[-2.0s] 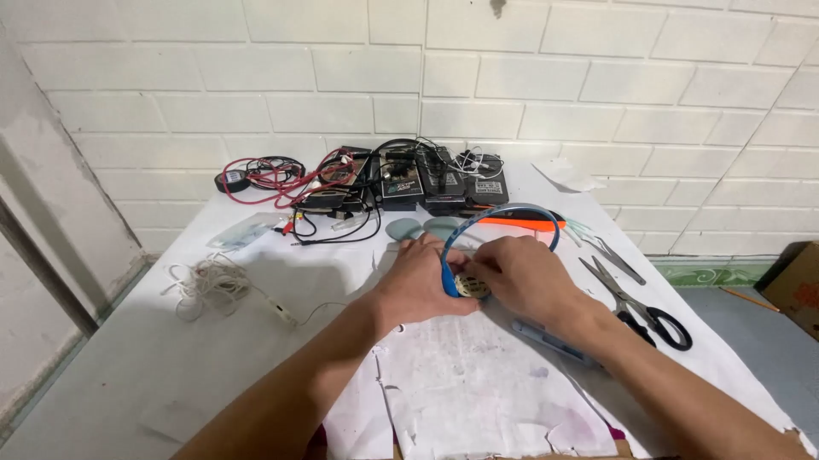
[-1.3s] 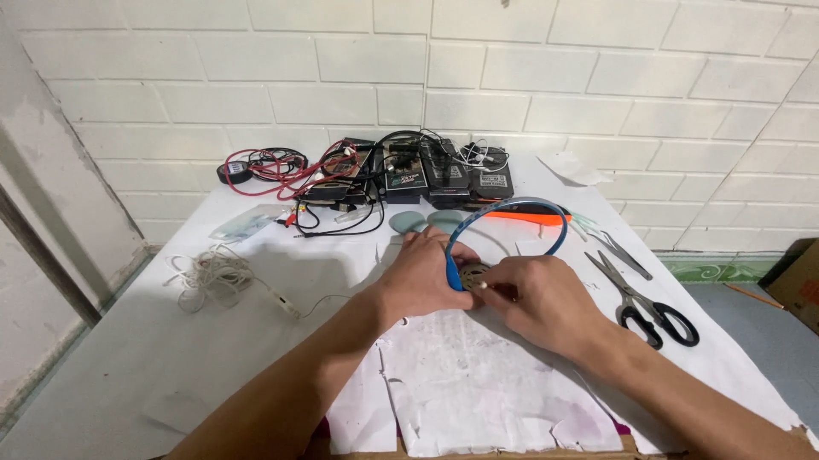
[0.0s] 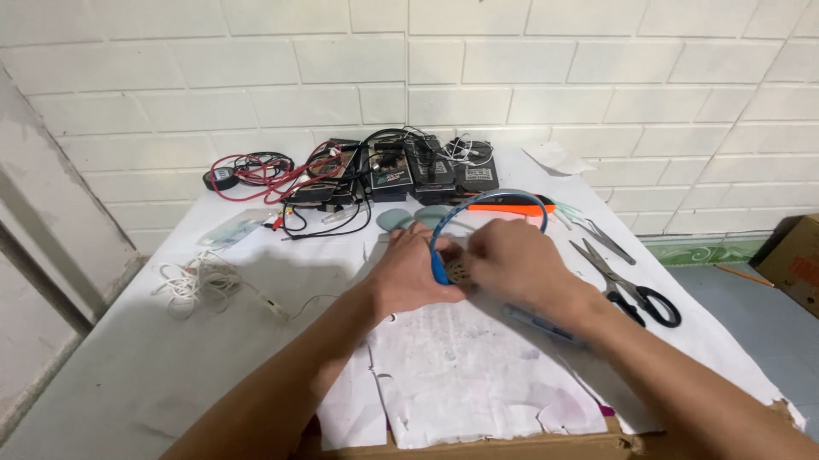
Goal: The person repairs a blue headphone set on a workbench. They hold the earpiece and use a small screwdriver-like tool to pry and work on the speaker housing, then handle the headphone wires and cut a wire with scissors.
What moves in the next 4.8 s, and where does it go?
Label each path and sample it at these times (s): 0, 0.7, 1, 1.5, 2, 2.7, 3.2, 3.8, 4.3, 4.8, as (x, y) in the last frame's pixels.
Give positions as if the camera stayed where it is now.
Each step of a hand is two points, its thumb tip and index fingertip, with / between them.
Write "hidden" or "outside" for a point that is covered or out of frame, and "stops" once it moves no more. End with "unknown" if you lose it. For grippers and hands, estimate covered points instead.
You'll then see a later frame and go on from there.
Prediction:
blue headphones: (461, 240) (466, 243) (466, 242) (466, 244) (467, 240) (468, 224) (472, 254) (466, 223) (491, 250) (490, 278)
small cotton swab: (472, 263) (486, 248) (486, 249) (487, 244) hidden hidden hidden hidden hidden hidden
left hand: (464, 293)/(460, 261) (471, 294)/(462, 258) (471, 294)/(462, 256) (470, 294)/(462, 256) (471, 295)/(467, 256) (458, 242)/(427, 230) (431, 280)/(429, 249) (438, 263)/(428, 210) (485, 351)/(489, 262) unknown
right hand: (470, 264)/(473, 266) (488, 252)/(488, 261) (488, 254)/(486, 261) (491, 248)/(489, 256) (534, 268)/(563, 296) (563, 312)/(568, 302) (638, 288)/(632, 282) (672, 211)/(609, 214) (536, 240)/(544, 210) (552, 272)/(548, 256)

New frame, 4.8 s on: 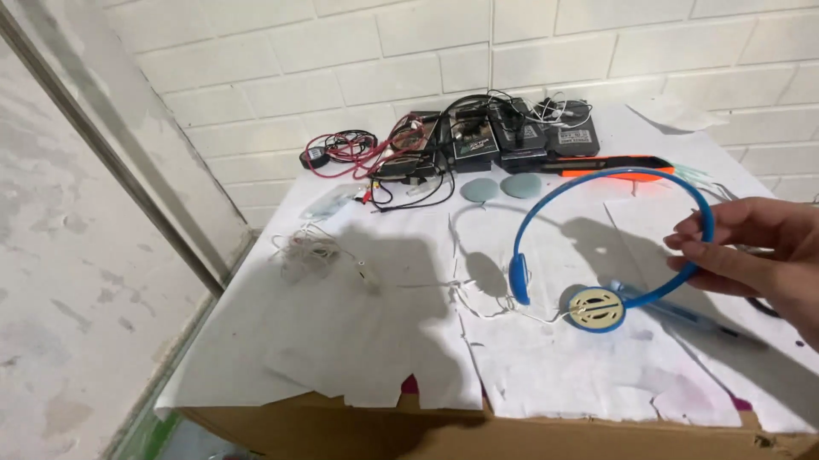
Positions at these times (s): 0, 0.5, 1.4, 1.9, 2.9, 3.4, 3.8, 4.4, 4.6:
blue headphones: (604, 256) (607, 247) (581, 207) (575, 214) stops
light blue screwdriver-like tool: (678, 313) (678, 313) (678, 313) (641, 211) (611, 217) (599, 219) (601, 221) (616, 219) (605, 224)
right hand: (687, 249)/(682, 231) (696, 234)/(693, 216) (711, 293)/(706, 269) (648, 239)/(639, 201) (609, 216)/(610, 208) (591, 221)/(593, 217) (597, 222)/(596, 225) (615, 215)/(616, 214) (605, 222)/(605, 216)

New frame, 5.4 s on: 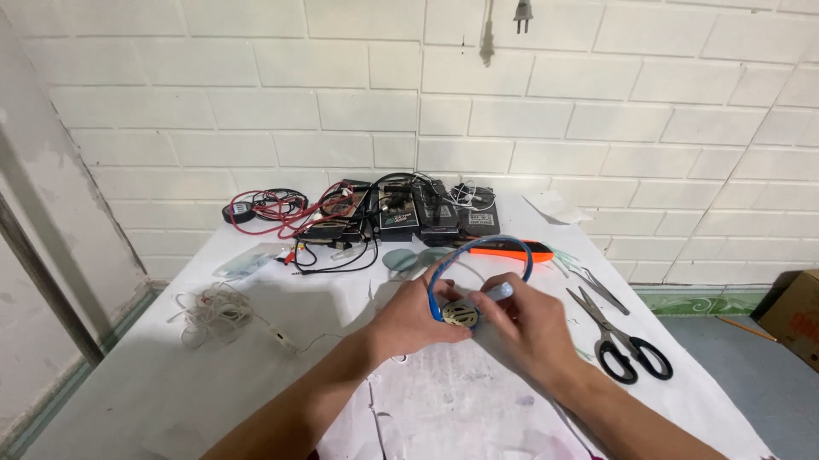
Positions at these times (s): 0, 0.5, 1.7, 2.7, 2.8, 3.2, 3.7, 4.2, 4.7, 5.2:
light blue screwdriver-like tool: (489, 296) (493, 295) (489, 272) (492, 284) (483, 275) (481, 272) (494, 279) (490, 285) (502, 280) (501, 282)
left hand: (470, 332)/(462, 255) (480, 341)/(471, 292) (466, 322)/(464, 305) (466, 336)/(461, 304) (463, 338)/(457, 308) (465, 339)/(460, 304) (457, 333)/(457, 298) stops
right hand: (475, 301)/(485, 301) (482, 295)/(489, 292) (481, 268)/(496, 292) (480, 281)/(485, 283) (468, 270)/(477, 283) (470, 263)/(481, 279) (483, 272)/(485, 269) (482, 276)/(479, 277) (497, 275)/(492, 276) (495, 273)/(491, 278)

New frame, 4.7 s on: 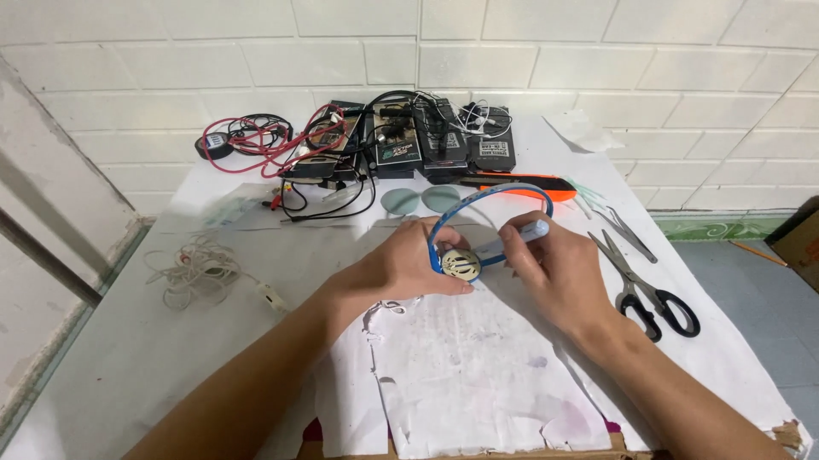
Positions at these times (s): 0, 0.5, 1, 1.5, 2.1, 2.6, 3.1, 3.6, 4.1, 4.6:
light blue screwdriver-like tool: (517, 238) (516, 240) (522, 241) (515, 240) (514, 243) (494, 254) (497, 255) (506, 249) (515, 247) (506, 250)
right hand: (512, 235)/(505, 232) (510, 233)/(505, 235) (517, 235)/(509, 237) (509, 236)/(505, 237) (505, 241)/(501, 239) (489, 250)/(482, 245) (491, 251)/(482, 248) (503, 241)/(495, 247) (514, 238)/(503, 245) (502, 245)/(492, 249)

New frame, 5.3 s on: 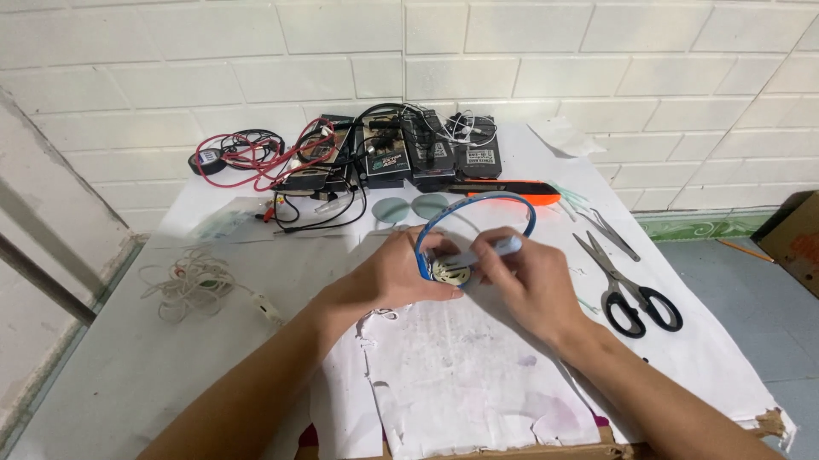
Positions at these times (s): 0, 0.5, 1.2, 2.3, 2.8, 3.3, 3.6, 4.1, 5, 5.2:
light blue screwdriver-like tool: (486, 253) (493, 252) (490, 255) (495, 260) (509, 252) (495, 255) (502, 251) (498, 257) (510, 252) (512, 249)
right hand: (481, 246)/(473, 247) (490, 245)/(480, 251) (490, 250)/(478, 253) (489, 255)/(482, 256) (501, 246)/(496, 250) (485, 250)/(479, 246) (494, 244)/(487, 245) (489, 245)/(482, 250) (503, 241)/(496, 247) (506, 239)/(499, 243)

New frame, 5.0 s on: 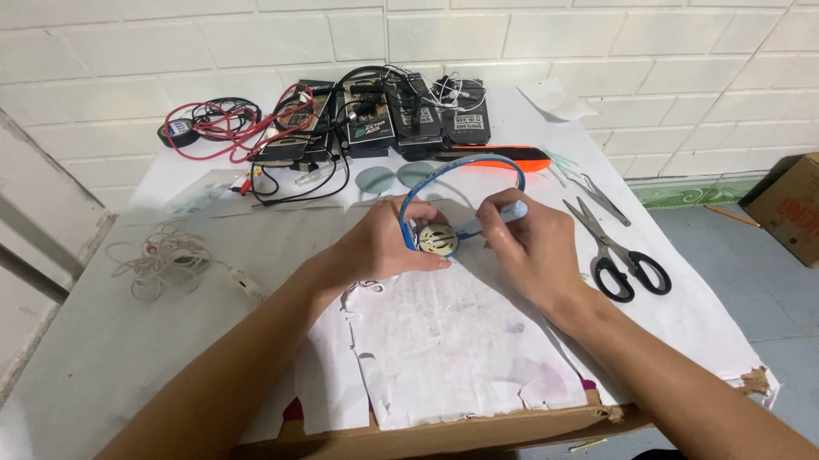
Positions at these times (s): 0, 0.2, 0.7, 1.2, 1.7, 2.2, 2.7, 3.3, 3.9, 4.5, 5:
light blue screwdriver-like tool: (496, 217) (499, 215) (489, 222) (477, 223) (472, 225) (469, 226) (470, 226) (477, 229) (499, 216) (482, 228) (488, 222)
right hand: (489, 206)/(482, 213) (492, 204)/(485, 209) (481, 215)/(481, 216) (473, 220)/(472, 207) (469, 222)/(467, 214) (464, 220)/(459, 214) (467, 220)/(460, 214) (466, 220)/(461, 215) (491, 209)/(487, 207) (467, 223)/(463, 216) (481, 217)/(475, 213)

